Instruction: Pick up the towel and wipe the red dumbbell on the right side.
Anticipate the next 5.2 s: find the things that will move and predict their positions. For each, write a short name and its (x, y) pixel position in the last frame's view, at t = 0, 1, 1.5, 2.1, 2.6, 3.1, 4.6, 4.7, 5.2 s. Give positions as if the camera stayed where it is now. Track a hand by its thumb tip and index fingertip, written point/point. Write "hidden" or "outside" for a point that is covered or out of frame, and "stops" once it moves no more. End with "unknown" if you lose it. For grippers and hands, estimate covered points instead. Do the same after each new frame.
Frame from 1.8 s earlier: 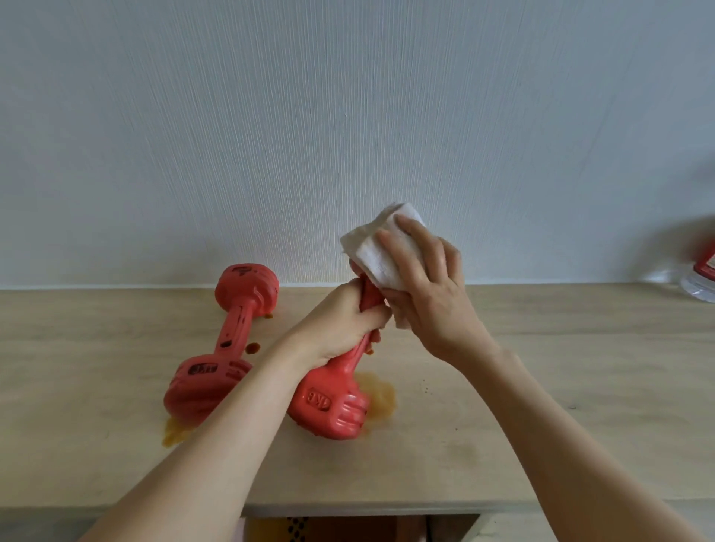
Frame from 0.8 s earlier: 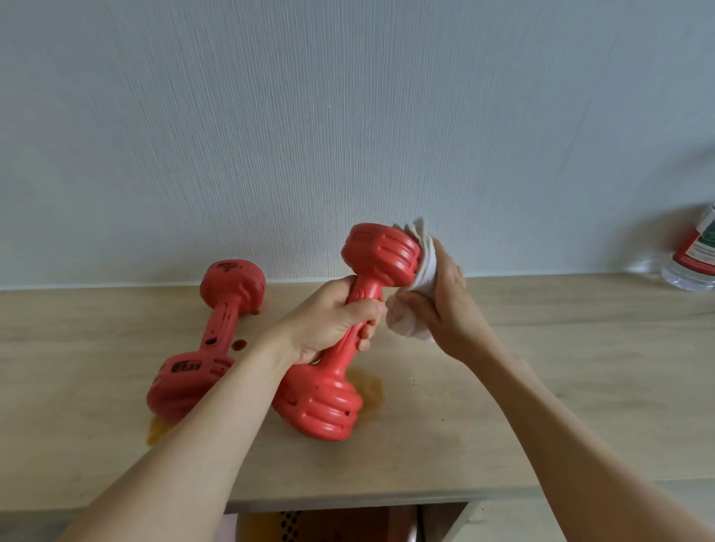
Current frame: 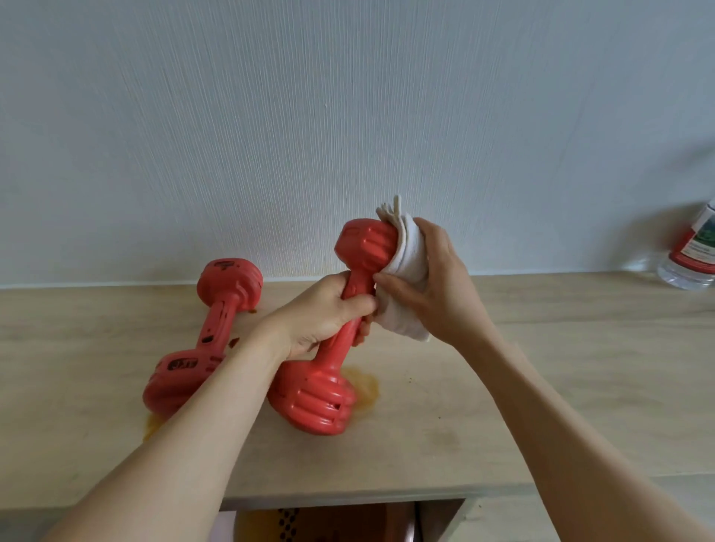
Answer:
red dumbbell: (344, 322) (351, 322) (349, 325) (342, 328) (355, 325) (348, 319) (359, 335) (358, 334) (341, 315)
white towel: (403, 272) (381, 253) (395, 263) (395, 277) (408, 292) (402, 277) (410, 306) (419, 311) (351, 303)
left hand: (377, 304)/(377, 304) (372, 306)/(376, 303) (373, 311)/(376, 305) (368, 313)/(363, 312) (393, 313)/(390, 308) (376, 286)/(362, 286) (380, 269)/(390, 309) (377, 269)/(386, 307) (341, 261)/(355, 265)
right hand: (376, 275)/(403, 219) (356, 265)/(397, 201) (366, 270)/(406, 223) (364, 274)/(396, 225) (382, 281)/(401, 240) (369, 274)/(401, 216) (381, 293)/(393, 277) (391, 293)/(402, 282) (347, 302)/(344, 286)

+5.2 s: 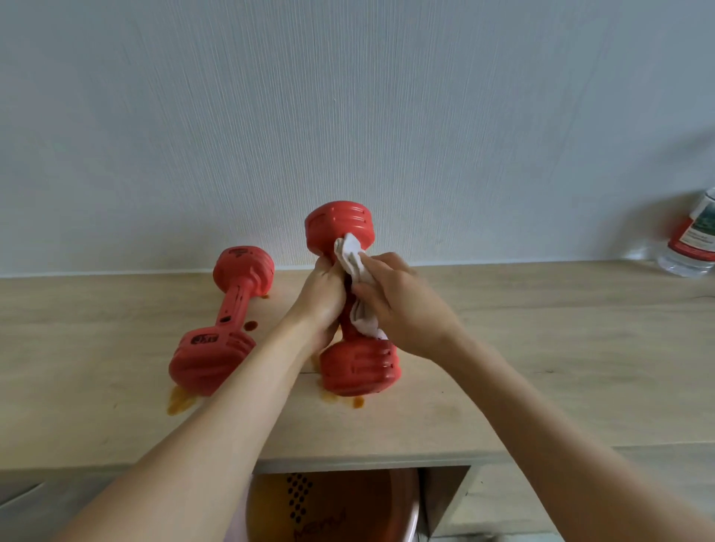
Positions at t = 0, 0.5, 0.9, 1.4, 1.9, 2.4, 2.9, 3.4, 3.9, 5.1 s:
red dumbbell: (350, 297) (348, 303) (368, 293) (393, 287) (399, 276) (417, 288) (439, 289) (450, 295) (439, 316) (427, 324)
white towel: (360, 285) (368, 296) (447, 301) (507, 340) (500, 367) (500, 358) (524, 353) (577, 324) (531, 246) (454, 259)
left hand: (350, 246)/(363, 250) (343, 255)/(353, 257) (364, 248)/(371, 259) (389, 253)/(394, 274) (369, 270)/(372, 282) (404, 270)/(416, 286) (453, 321)/(443, 268) (501, 265)/(478, 283) (471, 282)/(454, 275) (450, 295)/(456, 282)
right hand: (356, 283)/(352, 270) (365, 308)/(374, 309) (438, 269)/(419, 254) (478, 322)/(441, 267) (453, 341)/(475, 248) (464, 304)/(485, 246) (492, 292)/(502, 248) (576, 253)/(562, 269) (538, 199)/(541, 195) (449, 246)/(435, 225)

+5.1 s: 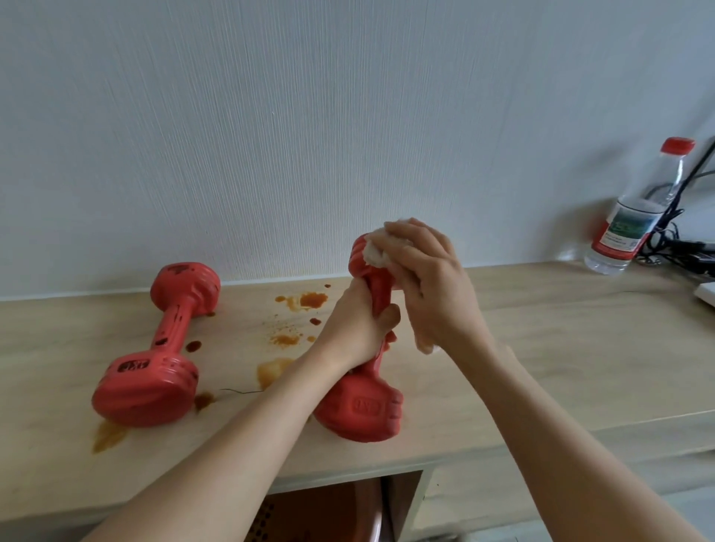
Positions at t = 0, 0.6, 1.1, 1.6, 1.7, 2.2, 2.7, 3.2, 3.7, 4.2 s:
white towel: (393, 268) (423, 313) (422, 303) (409, 301) (429, 316) (432, 329) (432, 332) (429, 320) (426, 334) (442, 326)
left hand: (392, 303)/(397, 290) (391, 303)/(388, 294) (387, 304)/(381, 297) (385, 311)/(379, 306) (384, 310)/(377, 303) (383, 307)/(377, 300) (386, 309)/(381, 302) (389, 311)/(383, 306) (409, 312)/(404, 296) (397, 295)/(398, 299)
right hand: (387, 255)/(374, 236) (416, 239)/(401, 258) (413, 241)/(413, 264) (402, 249)/(398, 257) (416, 256)/(415, 267) (419, 266)/(417, 278) (421, 266)/(421, 279) (419, 250)/(421, 263) (434, 277)/(427, 285) (440, 265)/(432, 268)

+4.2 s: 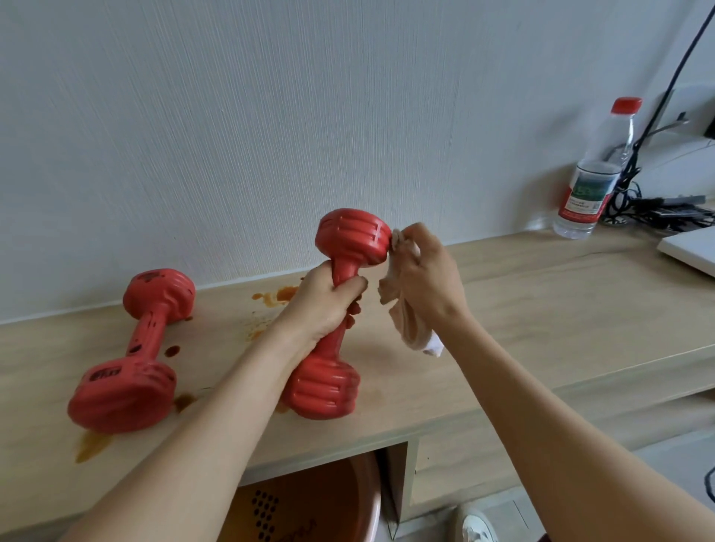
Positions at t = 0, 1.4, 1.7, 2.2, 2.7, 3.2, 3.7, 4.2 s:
white towel: (407, 304) (405, 301) (409, 302) (393, 289) (391, 284) (386, 287) (377, 298) (388, 282)
left hand: (362, 279)/(362, 282) (366, 288)/(366, 286) (388, 274)/(363, 275) (354, 256)/(354, 263) (359, 254)/(361, 268) (354, 253)/(358, 271) (344, 256)/(350, 275) (356, 262)/(361, 282)
right hand: (399, 244)/(392, 248) (402, 245)/(398, 246) (415, 237)/(416, 244) (393, 232)/(391, 237) (396, 209)/(398, 226) (387, 212)/(386, 228) (372, 238)/(367, 242) (383, 214)/(385, 227)

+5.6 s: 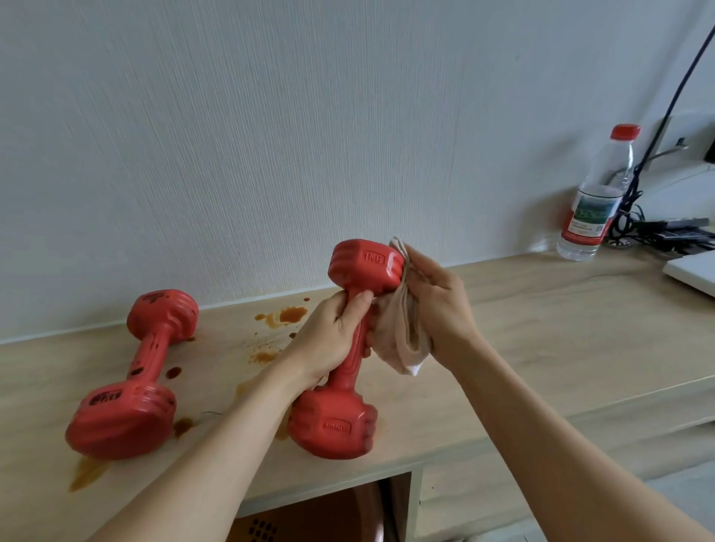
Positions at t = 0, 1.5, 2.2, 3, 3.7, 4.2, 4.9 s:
red dumbbell: (351, 344) (329, 343) (335, 341) (332, 335) (323, 336) (332, 337) (331, 332)
white towel: (400, 317) (386, 324) (379, 325) (384, 298) (379, 316) (393, 327) (384, 308)
left hand: (372, 289)/(377, 311) (353, 297)/(351, 308) (358, 296)/(352, 310) (358, 290)/(355, 302) (348, 282)/(352, 302) (361, 286)/(354, 298) (345, 276)/(361, 296)
right hand: (405, 269)/(388, 245) (385, 284)/(359, 268) (355, 262)/(356, 261) (384, 262)/(374, 240) (380, 276)/(370, 254) (395, 286)/(391, 262) (393, 284)/(375, 239)

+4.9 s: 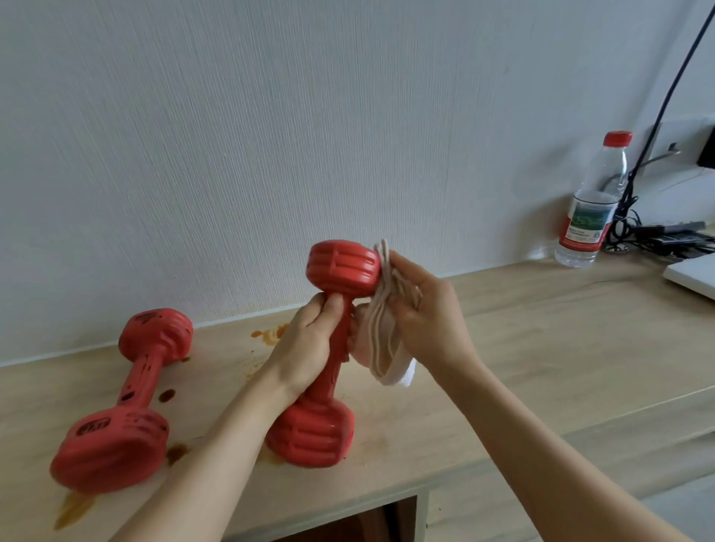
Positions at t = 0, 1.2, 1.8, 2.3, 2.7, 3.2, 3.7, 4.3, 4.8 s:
red dumbbell: (328, 350) (329, 343) (330, 358) (327, 361) (337, 361) (351, 348) (335, 348) (332, 375) (337, 373)
white towel: (383, 323) (427, 320) (444, 342) (425, 358) (443, 351) (457, 351) (437, 275) (329, 297) (345, 296)
left hand: (342, 291)/(359, 312) (371, 321)/(359, 306) (384, 347)/(375, 341) (377, 347)/(370, 345) (397, 353)/(386, 345) (395, 319)/(386, 316) (359, 323)/(356, 306) (365, 346)/(351, 335) (370, 356)/(356, 342)
right hand: (391, 299)/(372, 253) (410, 306)/(386, 256) (424, 304)/(381, 278) (414, 317)/(385, 295) (404, 279)/(384, 291) (432, 277)/(439, 306) (469, 208)/(470, 224) (317, 295)/(323, 242) (329, 298)/(347, 244)

